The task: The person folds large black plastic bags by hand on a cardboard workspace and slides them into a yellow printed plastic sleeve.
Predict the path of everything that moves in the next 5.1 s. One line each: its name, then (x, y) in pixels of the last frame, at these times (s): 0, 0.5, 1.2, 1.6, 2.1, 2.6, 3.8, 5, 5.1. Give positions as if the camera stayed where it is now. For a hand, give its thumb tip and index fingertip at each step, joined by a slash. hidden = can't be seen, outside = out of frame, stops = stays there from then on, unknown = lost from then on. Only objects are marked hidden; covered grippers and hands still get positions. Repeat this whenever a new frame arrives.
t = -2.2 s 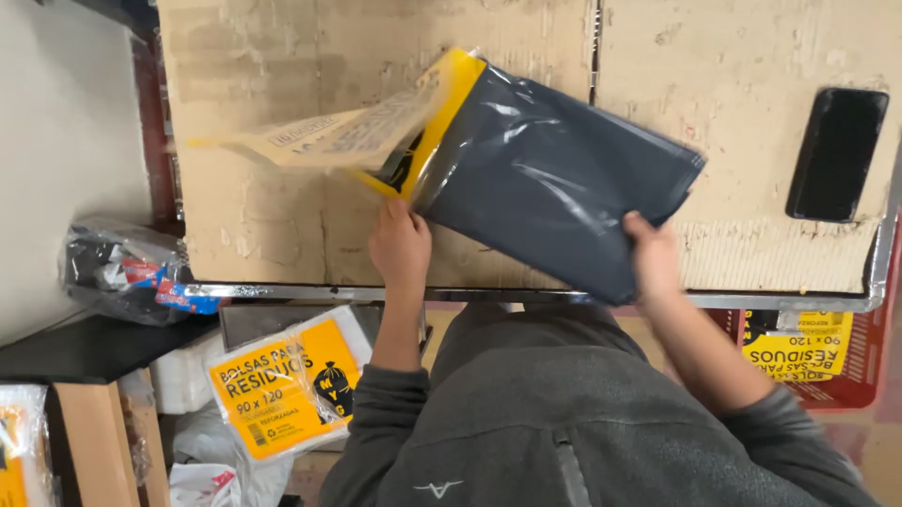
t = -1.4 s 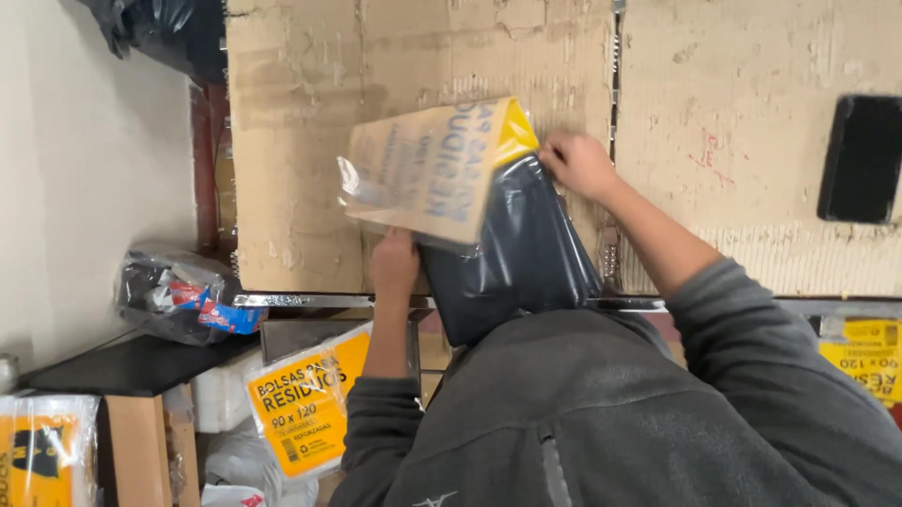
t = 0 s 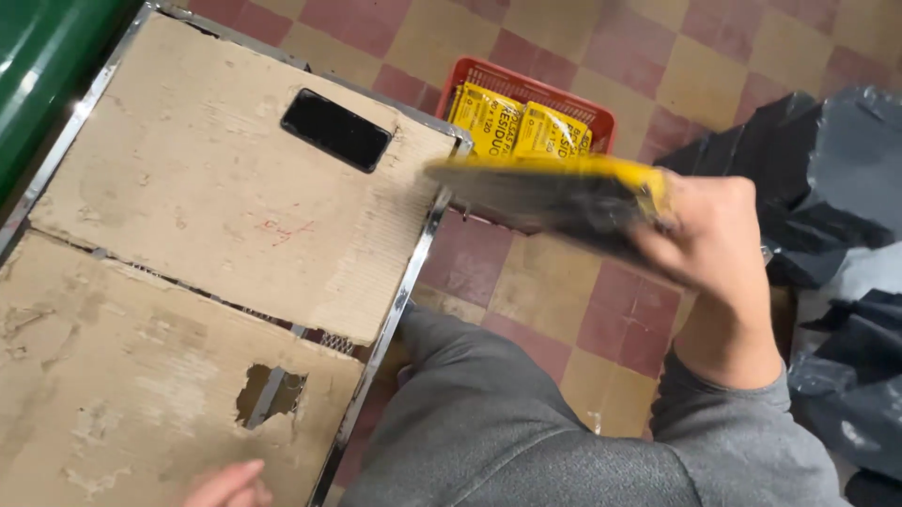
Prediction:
yellow printed plastic sleeve: (552, 197) (536, 145) hidden hidden hidden hidden (539, 172) stops
black plastic bag: hidden hidden hidden hidden outside outside (178, 364) (148, 337) (138, 342)
left hand: (252, 494)/(254, 470) (239, 455)/(235, 438) (54, 282)/(60, 280) outside/(6, 281) outside (53, 481)/(47, 461) outside outside/(25, 390) outside/(11, 432)
right hand: (623, 214)/(626, 188) (476, 186)/(487, 175) (238, 276)/(242, 272) (245, 269)/(254, 265) (255, 265)/(258, 264) (266, 223)/(246, 184) (374, 201)/(383, 197) (104, 137)/(86, 121) (142, 143)/(117, 124)

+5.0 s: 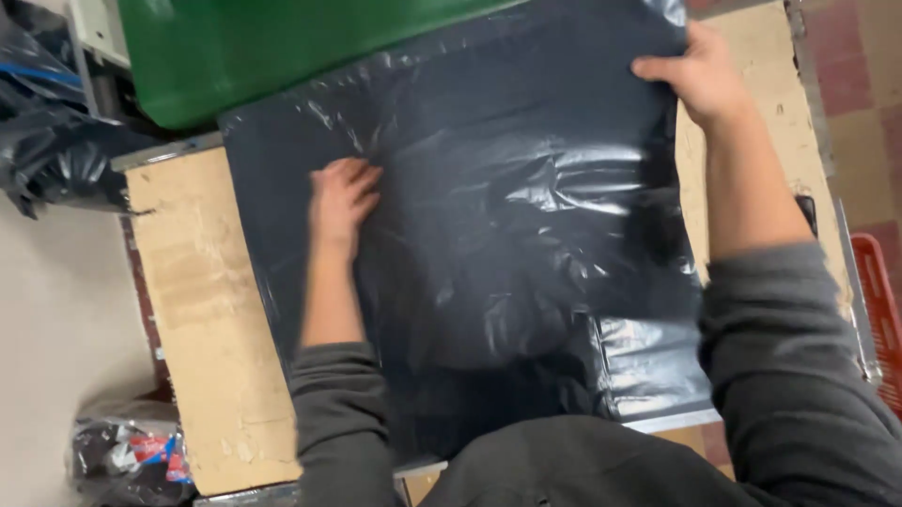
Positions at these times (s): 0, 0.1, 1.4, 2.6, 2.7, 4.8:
black plastic bag: (479, 239) (479, 244) (461, 392) (512, 426) (516, 426) (566, 307)
left hand: (316, 171)/(355, 156) (258, 187)/(316, 171) (368, 422)/(368, 398) (447, 485)/(429, 470) (469, 415)/(463, 407) outside
right hand: (637, 68)/(641, 38) (656, 106)/(663, 72) (577, 400)/(575, 367) (472, 476)/(458, 436) (486, 467)/(474, 437) (658, 319)/(646, 308)

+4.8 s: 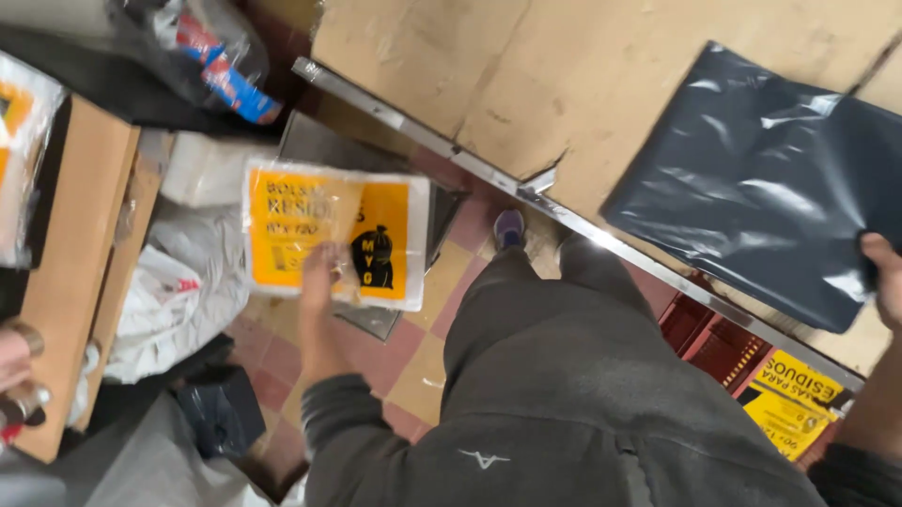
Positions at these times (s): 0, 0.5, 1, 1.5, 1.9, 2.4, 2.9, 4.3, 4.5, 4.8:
black plastic bag: (761, 190) (804, 241) (728, 247) (656, 167) (646, 148) (615, 154) (637, 188) hidden hidden hidden
yellow printed plastic sleeve: (321, 232) (589, 23) outside outside outside outside (708, 39) (866, 477) (785, 427) (785, 427)
left hand: (327, 250)/(333, 244) (670, 69)/(673, 65) (668, 90)/(674, 56) (515, 66)/(515, 58) (530, 53)/(524, 39) (520, 74)/(513, 73) (560, 145)/(554, 143) (690, 78)/(670, 85) (729, 29)/(704, 45) outside
right hand: (860, 242)/(855, 229) (873, 297)/(883, 275) (818, 290)/(808, 276) (703, 268)/(698, 270) (584, 90)/(598, 72) (735, 26)/(733, 36) (742, 168)/(731, 179) (764, 447)/(757, 451) (669, 389)/(664, 391) (719, 324)/(714, 324)

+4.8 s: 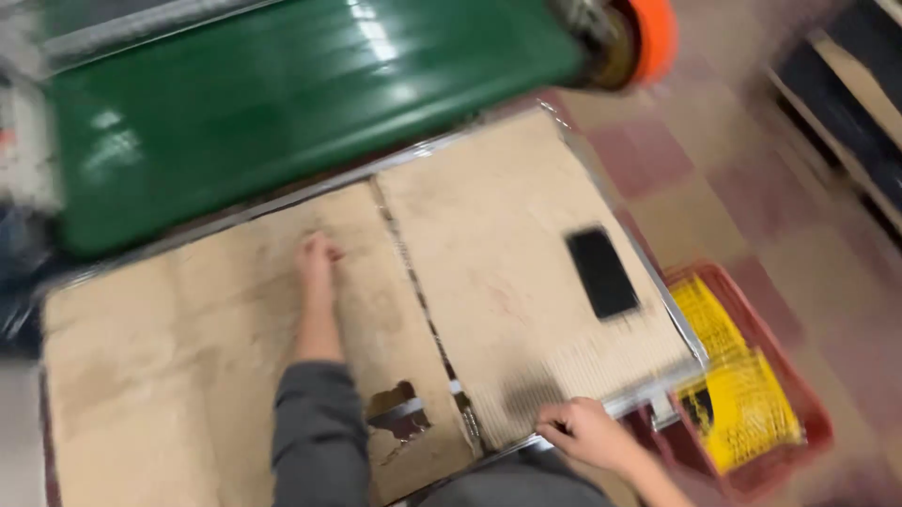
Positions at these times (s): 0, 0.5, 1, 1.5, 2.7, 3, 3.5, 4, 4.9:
black plastic bag: hidden (194, 21) (266, 153) (272, 370) (323, 359) (305, 348) (327, 310) (314, 338) (259, 385)
left hand: (320, 234)/(330, 244) (269, 201)/(289, 209) (244, 240)/(268, 229) outside outside (335, 357)/(311, 332) (266, 269)/(261, 256) (147, 343)/(169, 345) outside/(191, 506)
right hand: (543, 437)/(548, 436) (467, 352)/(464, 351) (491, 322)/(485, 319) (518, 298)/(522, 266) (556, 349)/(571, 350) (420, 318)/(416, 287) (406, 159)/(409, 152) (467, 219)/(453, 213) (517, 361)/(500, 350)

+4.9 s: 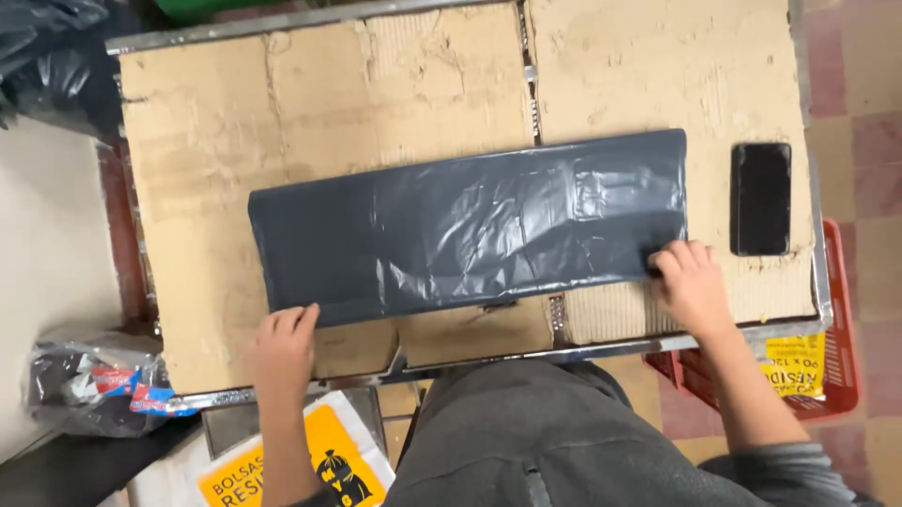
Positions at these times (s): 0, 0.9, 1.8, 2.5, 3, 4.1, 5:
black plastic bag: (472, 228) (486, 248) (539, 228) (521, 295) (514, 230) (481, 318) (543, 312)
yellow printed plastic sleeve: (296, 465) (296, 465) (296, 465) (296, 465) (293, 455) (278, 443) (297, 240)
left hand: (302, 328)/(309, 308) (405, 232)/(369, 185) (424, 221)/(443, 260) (515, 239)/(506, 222) (333, 473)/(321, 475) outside (393, 299)/(375, 293)
right hand: (666, 276)/(658, 261) (513, 206)/(546, 149) (555, 294)/(538, 289) (617, 266)/(668, 204) (568, 211)/(564, 201) (533, 305)/(527, 278) (609, 310)/(604, 296)

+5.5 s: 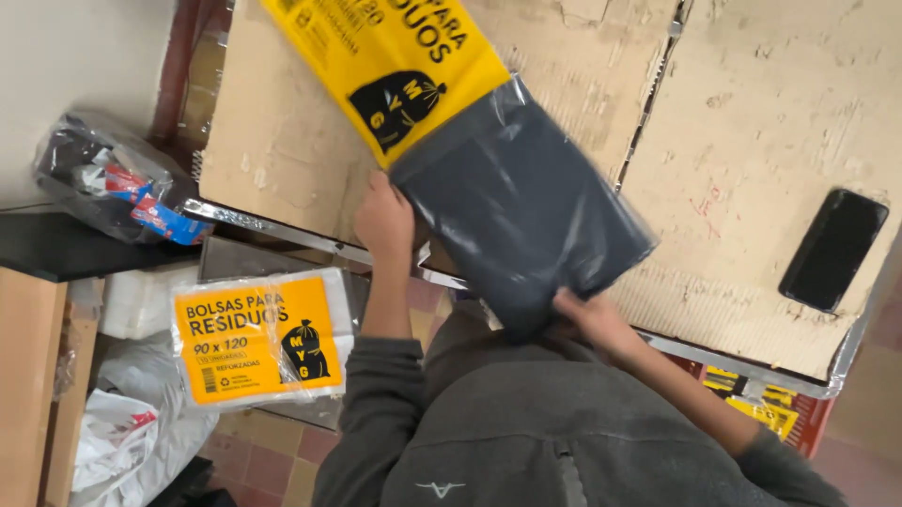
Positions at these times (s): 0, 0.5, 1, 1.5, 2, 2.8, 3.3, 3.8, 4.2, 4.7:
black plastic bag: (524, 208) (452, 230) (460, 245) (663, 339) hidden hidden hidden hidden hidden hidden
yellow printed plastic sleeve: (388, 63) (374, 28) (453, 102) (686, 331) (803, 491) (854, 440) hidden hidden hidden hidden
black plastic bag: hidden hidden hidden hidden hidden hidden outside outside outside (496, 135)
left hand: (391, 184)/(383, 184) (345, 180)/(343, 178) (380, 233)/(377, 232) (518, 271)/(522, 273) (656, 332)/(658, 333) (536, 75)/(533, 86) outside outside (427, 143)/(446, 110) outside
right hand: (581, 271)/(575, 264) (501, 112)/(508, 119) (541, 208)/(544, 213) (814, 386)/(797, 391) outside (720, 350)/(718, 362) (570, 304)/(593, 314) unknown

